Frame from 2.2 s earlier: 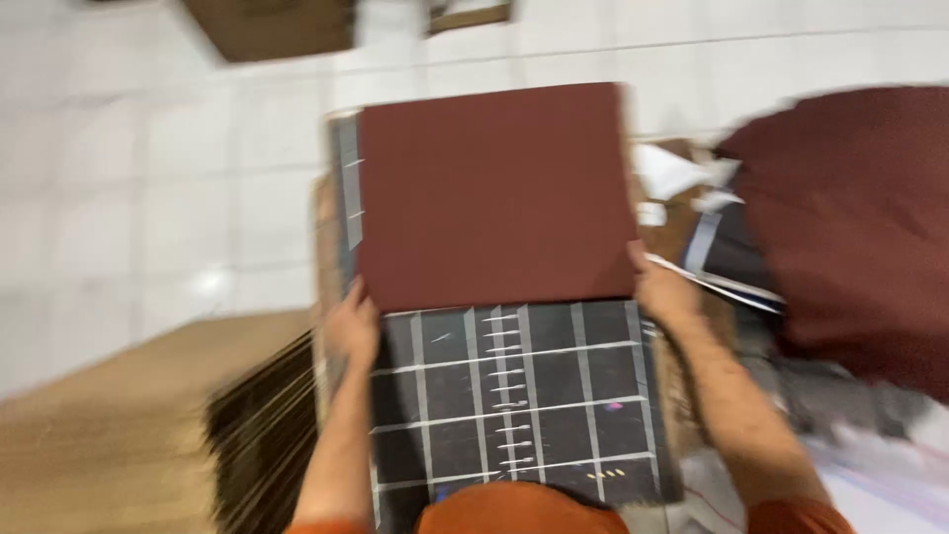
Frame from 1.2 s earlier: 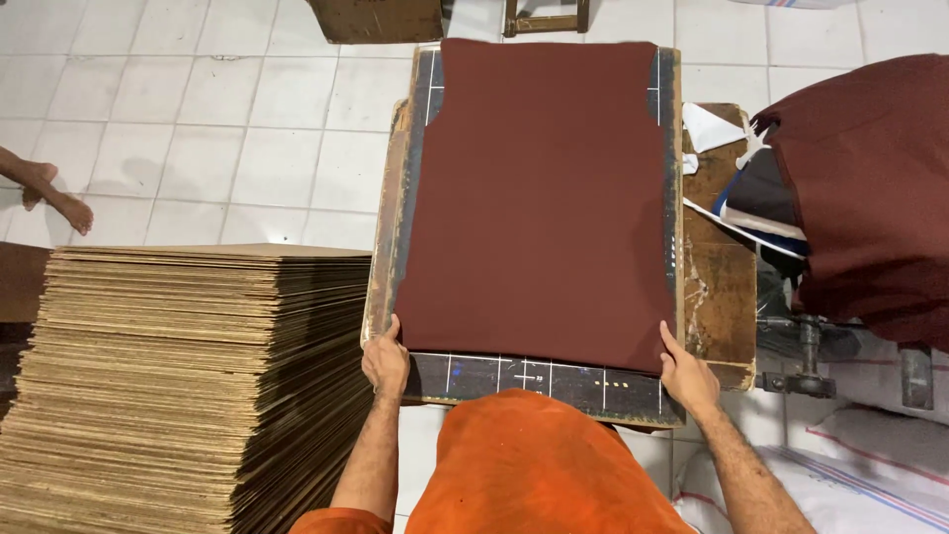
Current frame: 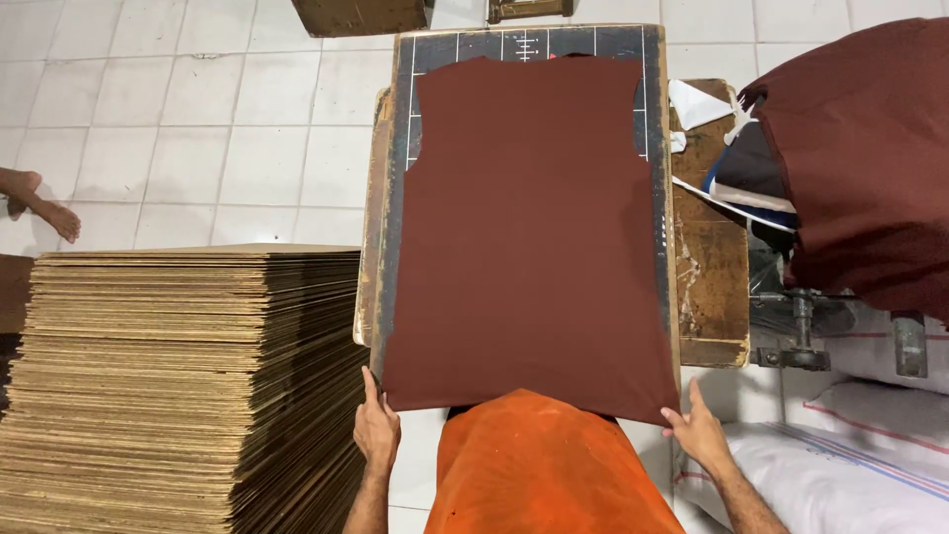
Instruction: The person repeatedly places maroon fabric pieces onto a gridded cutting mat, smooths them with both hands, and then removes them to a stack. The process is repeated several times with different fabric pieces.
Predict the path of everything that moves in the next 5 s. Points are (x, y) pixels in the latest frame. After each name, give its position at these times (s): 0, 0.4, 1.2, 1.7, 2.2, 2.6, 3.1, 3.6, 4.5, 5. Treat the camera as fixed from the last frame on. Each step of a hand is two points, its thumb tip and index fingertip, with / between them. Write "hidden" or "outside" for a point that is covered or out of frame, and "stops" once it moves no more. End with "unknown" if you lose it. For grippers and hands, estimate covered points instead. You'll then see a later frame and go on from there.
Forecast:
left hand: (385, 394)/(363, 368) (385, 409)/(362, 384) (412, 370)/(389, 354) (435, 305)/(413, 286) (417, 218)/(399, 218) (425, 131)/(402, 123) (421, 99)/(411, 103) (477, 134)/(459, 108) (407, 232)/(400, 240) (518, 297)/(506, 266)
right hand: (663, 409)/(696, 379) (660, 425)/(691, 397) (696, 384)/(724, 362) (606, 355)/(608, 325) (618, 342)/(616, 321) (647, 160)/(657, 159) (648, 99)/(657, 100) (598, 121)/(619, 96) (603, 322)/(634, 295) (544, 359)/(547, 319)

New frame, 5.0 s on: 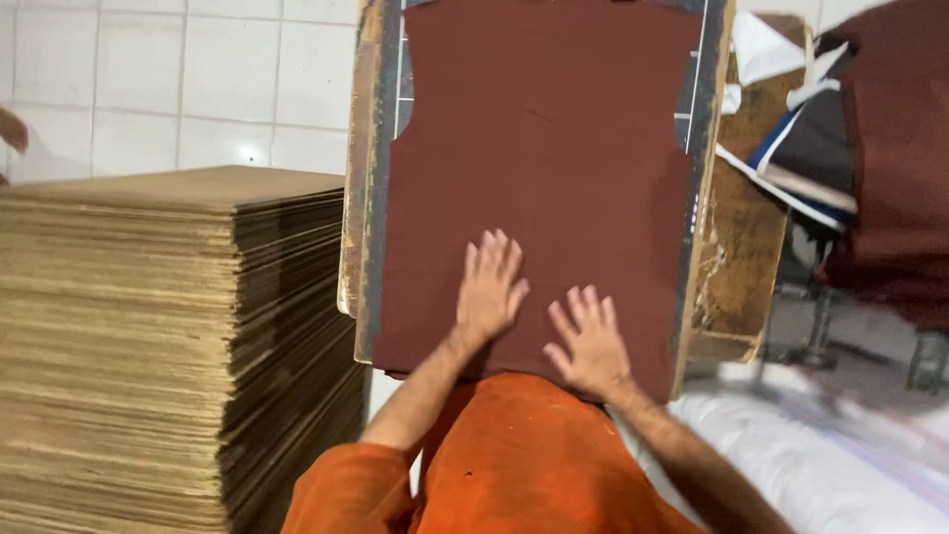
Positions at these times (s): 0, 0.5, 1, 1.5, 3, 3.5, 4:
black gridded board with brown back: (185, 185) (185, 185) (185, 185) (185, 185) (173, 146) outside (267, 115)
left hand: (524, 281)/(513, 244) (437, 339)/(405, 309) (347, 375)/(310, 359) (334, 346)/(294, 341) (186, 134)/(191, 118) outside outside/(9, 454)
right hand: (548, 348)/(554, 306) (525, 338)/(523, 305) (563, 101)/(600, 69) (580, 12)/outside (489, 395)/(514, 376) (411, 326)/(409, 309) (497, 308)/(498, 326)

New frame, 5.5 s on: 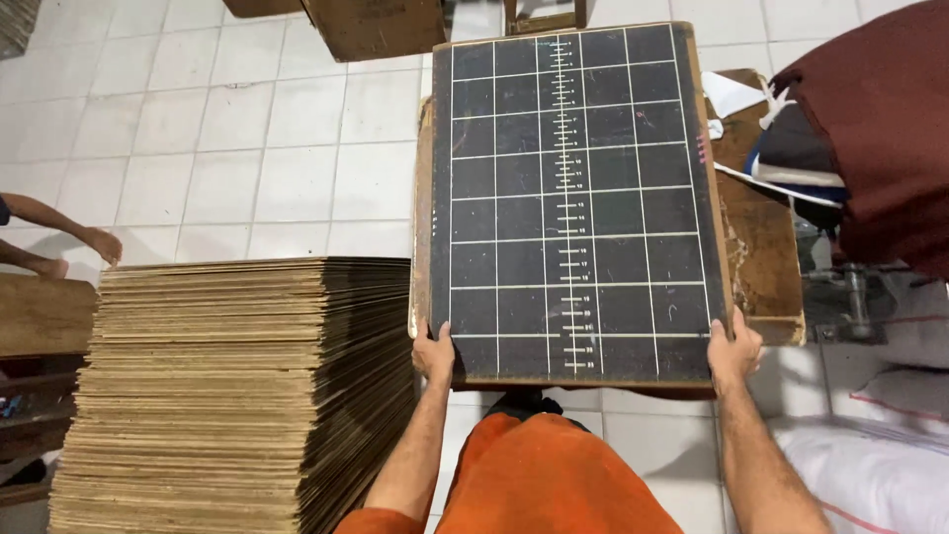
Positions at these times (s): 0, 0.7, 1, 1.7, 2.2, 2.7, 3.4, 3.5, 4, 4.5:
black gridded board with brown back: (568, 200) (569, 180) (566, 179) (579, 213) stops
maroon fabric shirt panel: (882, 131) (882, 131) (882, 131) (882, 131) (882, 131) outside outside outside outside outside
left hand: (445, 323)/(423, 320) (426, 299)/(420, 310) (425, 302)/(415, 311) (604, 311)/(561, 300) (700, 322)/(671, 291) (887, 294)/(849, 297) (896, 255)/(849, 282) (902, 273)/(864, 283) (940, 291)/(919, 306) (925, 230)/(918, 240)
right hand: (715, 322)/(735, 308) (722, 316)/(733, 317) (719, 315)/(733, 317) (856, 269)/(852, 266) (840, 267)/(844, 273) (919, 322)/(887, 318) (899, 311)/(898, 310) (898, 306)/(891, 307) (913, 341)/(920, 343) outside

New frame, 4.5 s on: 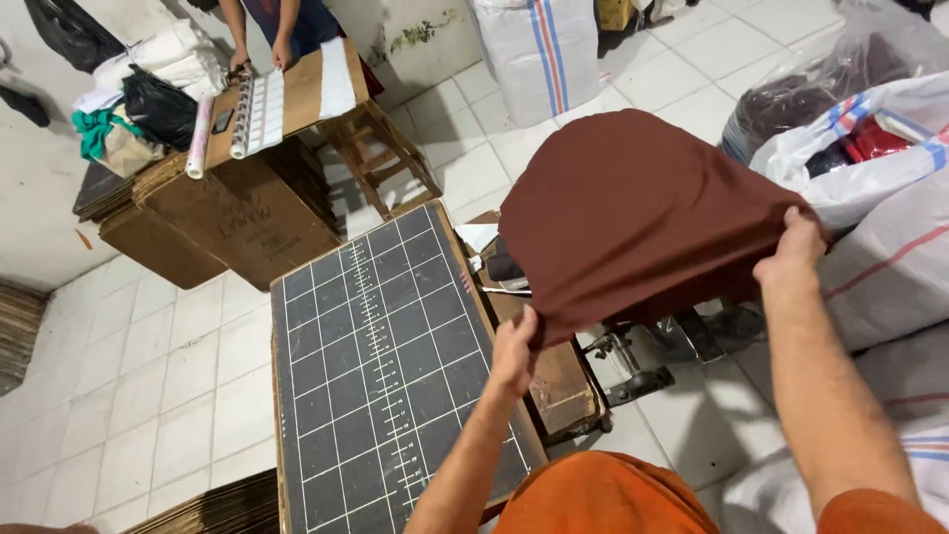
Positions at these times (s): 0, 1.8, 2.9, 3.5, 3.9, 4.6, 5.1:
maroon fabric shirt panel: (638, 215) (349, 282) (365, 247) (381, 297) (388, 325) (386, 343) (394, 356)
left hand: (535, 304)/(551, 307) (111, 414)/(127, 393) (271, 342)/(279, 343) (311, 455)/(306, 436) (315, 510)/(310, 489) outside/(308, 516) outside
right hand: (790, 204)/(796, 207) (527, 212)/(530, 201) (459, 241)/(459, 220) (506, 365)/(497, 340) (528, 413)/(520, 387) (533, 438)/(523, 409) (544, 465)/(558, 416)

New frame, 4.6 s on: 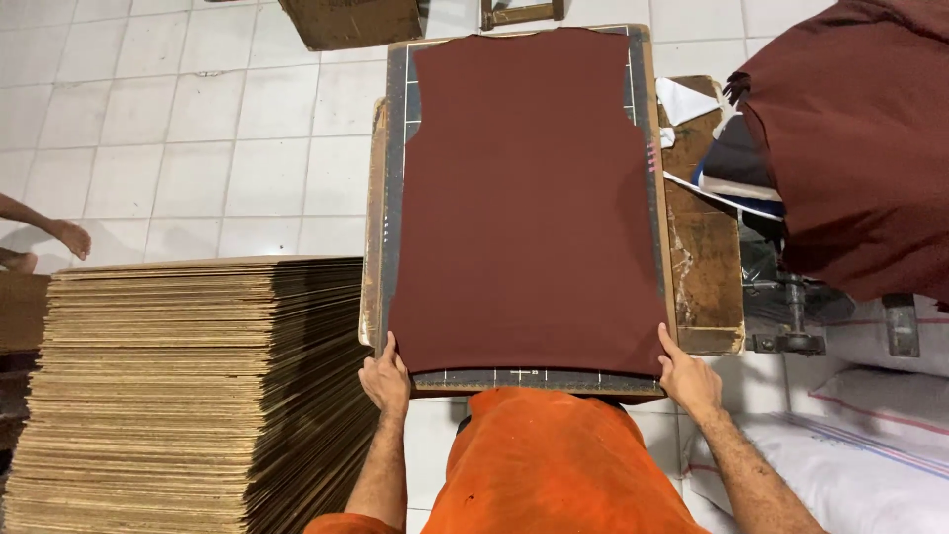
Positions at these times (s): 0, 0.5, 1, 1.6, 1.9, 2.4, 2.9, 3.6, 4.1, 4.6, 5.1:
maroon fabric shirt panel: (523, 197) (524, 214) (520, 221) (523, 235) (522, 236) (522, 235) (520, 231) (520, 231) (519, 233) (525, 243) (525, 234)
left hand: (392, 354)/(391, 333) (388, 375)/(384, 352) (380, 383)/(358, 365) (383, 399)/(361, 381) (383, 402)/(363, 385) (379, 394)/(361, 387) (505, 354)/(492, 324) (471, 350)/(449, 325) (472, 346)/(440, 321) (483, 346)/(448, 321) (481, 342)/(448, 319)
right hand: (663, 359)/(657, 327) (656, 383)/(683, 345) (656, 402)/(694, 372) (653, 418)/(680, 393) (654, 419)/(683, 398) (670, 402)/(698, 386) (601, 357)/(605, 327) (634, 199)/(642, 201) (644, 190)/(656, 189) (617, 106)/(628, 99) (595, 109)/(616, 84)

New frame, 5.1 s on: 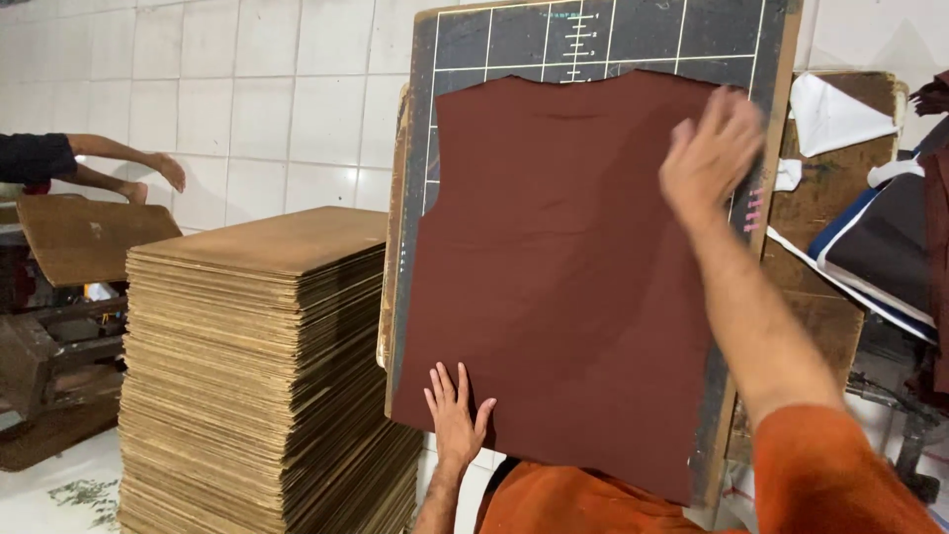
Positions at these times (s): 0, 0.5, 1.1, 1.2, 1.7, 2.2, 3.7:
black gridded board with brown back: (274, 240) (274, 240) (274, 240) (274, 240) (274, 240) (266, 243) (153, 130)
left hand: (491, 398)/(460, 364) (488, 400)/(458, 364) (431, 426)/(411, 392) (429, 422)/(411, 391) (330, 328)/(330, 318) (283, 270)/(287, 269) outside
right hand: (680, 129)/(720, 96) (623, 348)/(686, 333) (599, 459)/(656, 462) (590, 435)/(641, 430) (633, 417)/(639, 403) (506, 454)/(519, 439) (383, 299)/(393, 299)

